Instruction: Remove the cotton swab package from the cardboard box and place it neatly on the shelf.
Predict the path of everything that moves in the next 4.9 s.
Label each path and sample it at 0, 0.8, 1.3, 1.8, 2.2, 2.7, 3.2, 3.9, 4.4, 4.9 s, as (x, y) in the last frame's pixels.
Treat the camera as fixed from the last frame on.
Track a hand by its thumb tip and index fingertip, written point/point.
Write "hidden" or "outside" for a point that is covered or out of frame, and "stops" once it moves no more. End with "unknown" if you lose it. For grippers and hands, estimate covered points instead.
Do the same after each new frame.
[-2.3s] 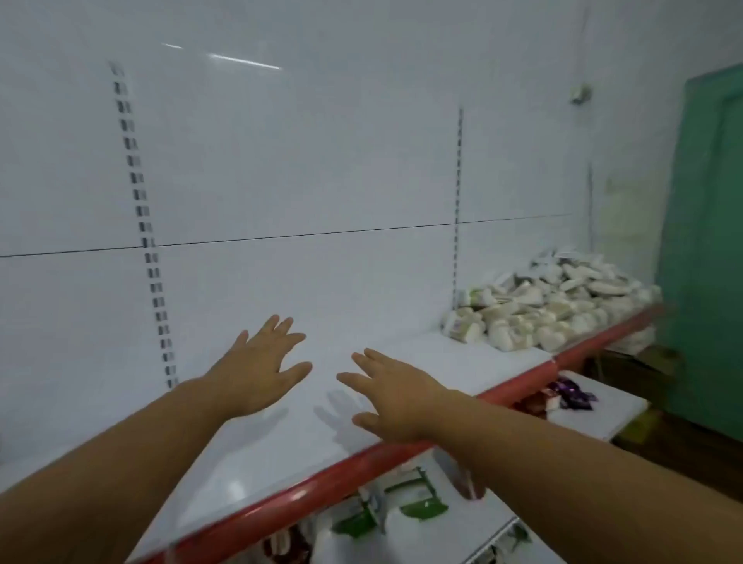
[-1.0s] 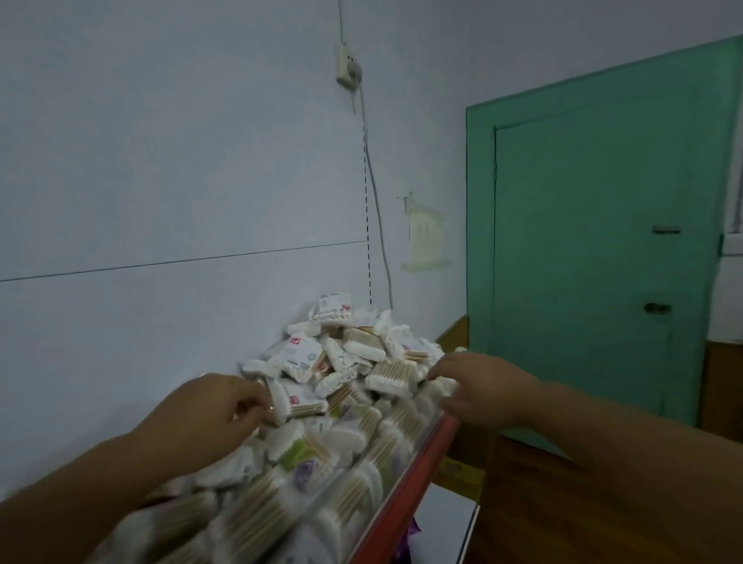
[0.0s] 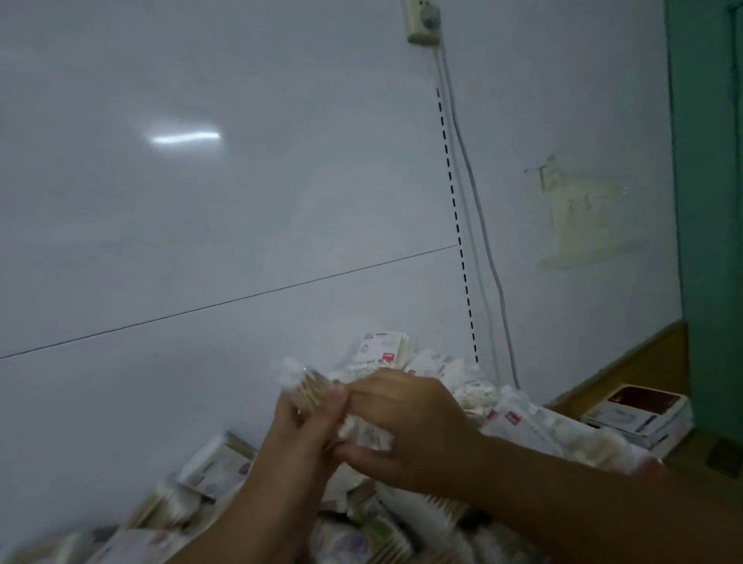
cotton swab packet with red logo: (319, 398) (157, 422) (29, 438) outside outside hidden hidden hidden hidden hidden
cotton swab packet with red logo: (381, 351) (368, 340) (97, 423) (3, 509) outside outside hidden hidden hidden hidden
cotton swab packet with red logo: (326, 417) (326, 417) (275, 418) (207, 418) (132, 419) outside hidden hidden hidden hidden
left hand: (353, 395)/(356, 380) (184, 423)/(196, 403) (114, 446)/(126, 418) outside/(36, 490) outside outside unknown
right hand: (334, 434)/(336, 406) (371, 354)/(358, 323) (186, 428)/(182, 416) (318, 445)/(296, 405) (137, 458)/(126, 379) unknown

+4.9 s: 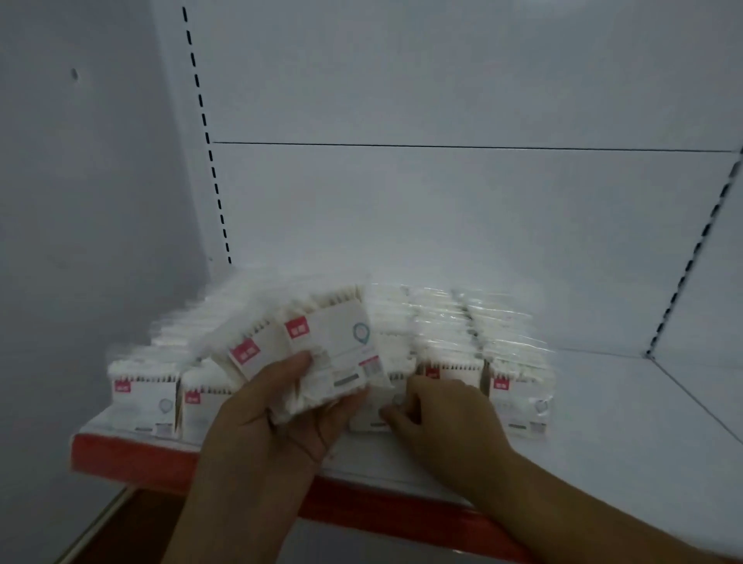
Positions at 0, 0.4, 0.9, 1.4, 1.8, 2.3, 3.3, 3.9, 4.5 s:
cotton swab packet with red logo: (248, 352) (313, 353) (381, 371) (567, 361) (521, 406) (515, 410) hidden hidden hidden
cotton swab packet with red logo: (334, 347) (390, 363) (445, 405) (462, 406) (462, 406) (462, 406) hidden hidden hidden
left hand: (308, 360)/(316, 339) (374, 385)/(386, 349) (347, 335)/(417, 348) (475, 330)/(462, 317) (477, 420)/(449, 335) (476, 431)/(442, 356) unknown
right hand: (375, 404)/(414, 417) (451, 324)/(439, 320) (423, 396)/(441, 372) (556, 352)/(559, 328) (512, 398)/(524, 355) (511, 397)/(517, 344) unknown

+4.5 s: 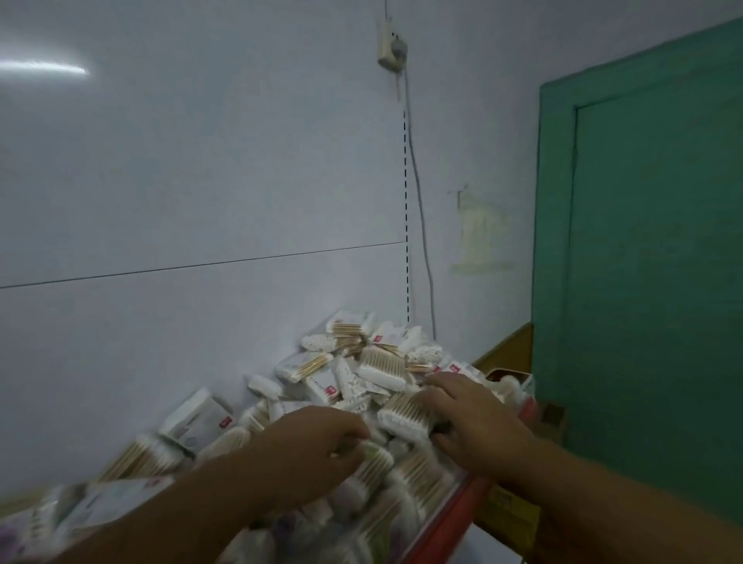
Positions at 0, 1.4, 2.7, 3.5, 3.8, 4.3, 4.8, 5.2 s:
cotton swab packet with red logo: (406, 415) (285, 341) outside hidden hidden hidden hidden hidden
cotton swab packet with red logo: (383, 369) (367, 362) outside hidden hidden hidden hidden hidden
left hand: (372, 445)/(374, 434) (303, 354)/(313, 345) outside unknown
right hand: (427, 433)/(408, 394) (385, 335)/(369, 337) outside unknown

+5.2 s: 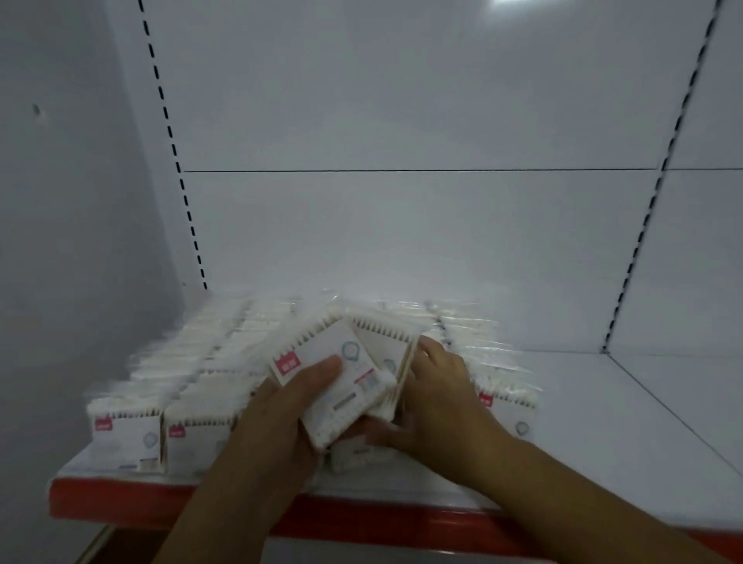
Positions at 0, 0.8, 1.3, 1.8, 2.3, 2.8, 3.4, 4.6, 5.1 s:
cotton swab packet with red logo: (385, 355) (432, 432) (443, 427) (443, 427) (443, 427) hidden hidden hidden hidden
cotton swab packet with red logo: (330, 377) (397, 396) (529, 411) (486, 432) (486, 432) hidden hidden hidden hidden
left hand: (333, 369)/(357, 347) (426, 410)/(420, 377) (503, 434)/(491, 345) (436, 446)/(433, 340) (439, 461)/(431, 338) outside outside outside outside
right hand: (361, 426)/(362, 355) (424, 429)/(432, 402) (519, 382)/(526, 357) (469, 448)/(461, 351) (492, 405)/(491, 334) outside outside outside outside

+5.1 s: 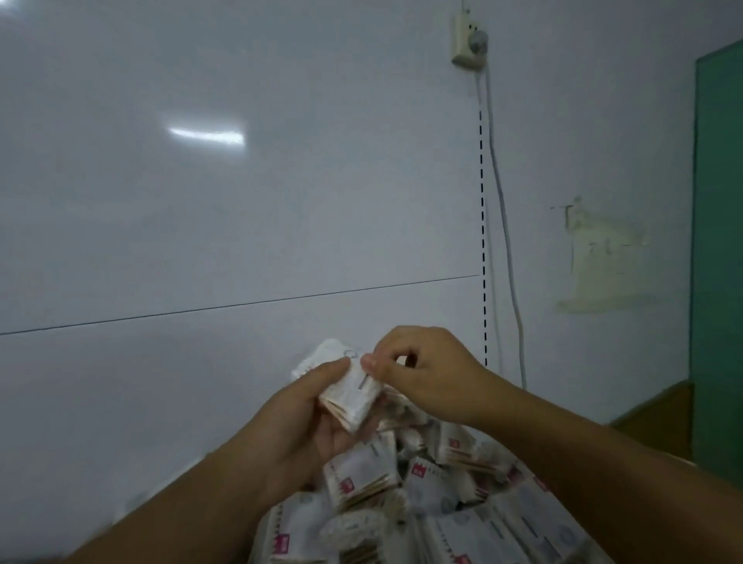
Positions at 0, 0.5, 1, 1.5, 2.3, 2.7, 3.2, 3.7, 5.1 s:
cotton swab packet with red logo: (351, 393) (293, 404) (165, 419) outside hidden hidden hidden hidden hidden
cotton swab packet with red logo: (372, 359) (366, 335) (222, 424) outside hidden hidden hidden hidden hidden
cotton swab packet with red logo: hidden hidden (356, 400) outside hidden hidden hidden hidden hidden
left hand: (354, 367)/(377, 370) (288, 361)/(315, 371) (215, 419)/(237, 405) outside unknown
right hand: (360, 354)/(364, 369) (369, 361)/(373, 328) (361, 392)/(360, 393) outside unknown

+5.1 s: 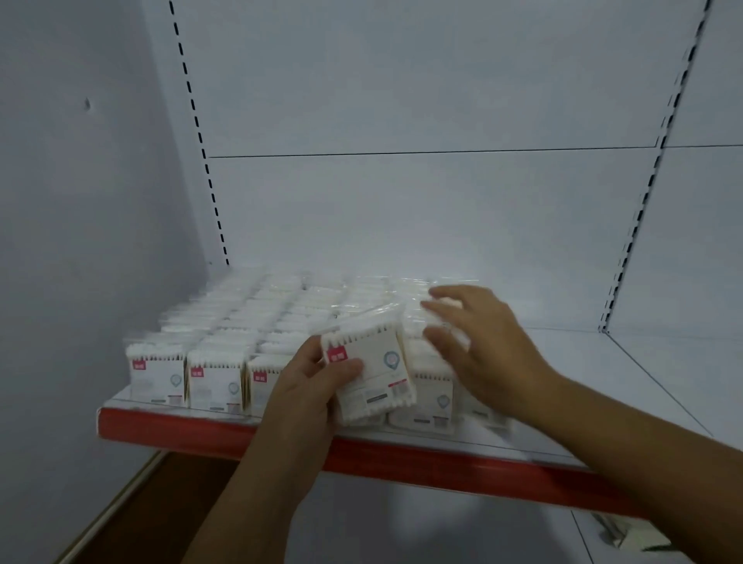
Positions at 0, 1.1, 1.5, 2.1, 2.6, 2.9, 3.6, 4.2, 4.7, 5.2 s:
cotton swab packet with red logo: (368, 370) (474, 401) (474, 401) hidden hidden hidden hidden hidden hidden hidden
left hand: (363, 368)/(370, 346) (437, 415)/(432, 322) (485, 379)/(464, 293) outside outside outside outside outside outside outside
right hand: (413, 332)/(410, 300) (461, 409)/(463, 330) (566, 349)/(548, 289) outside unknown

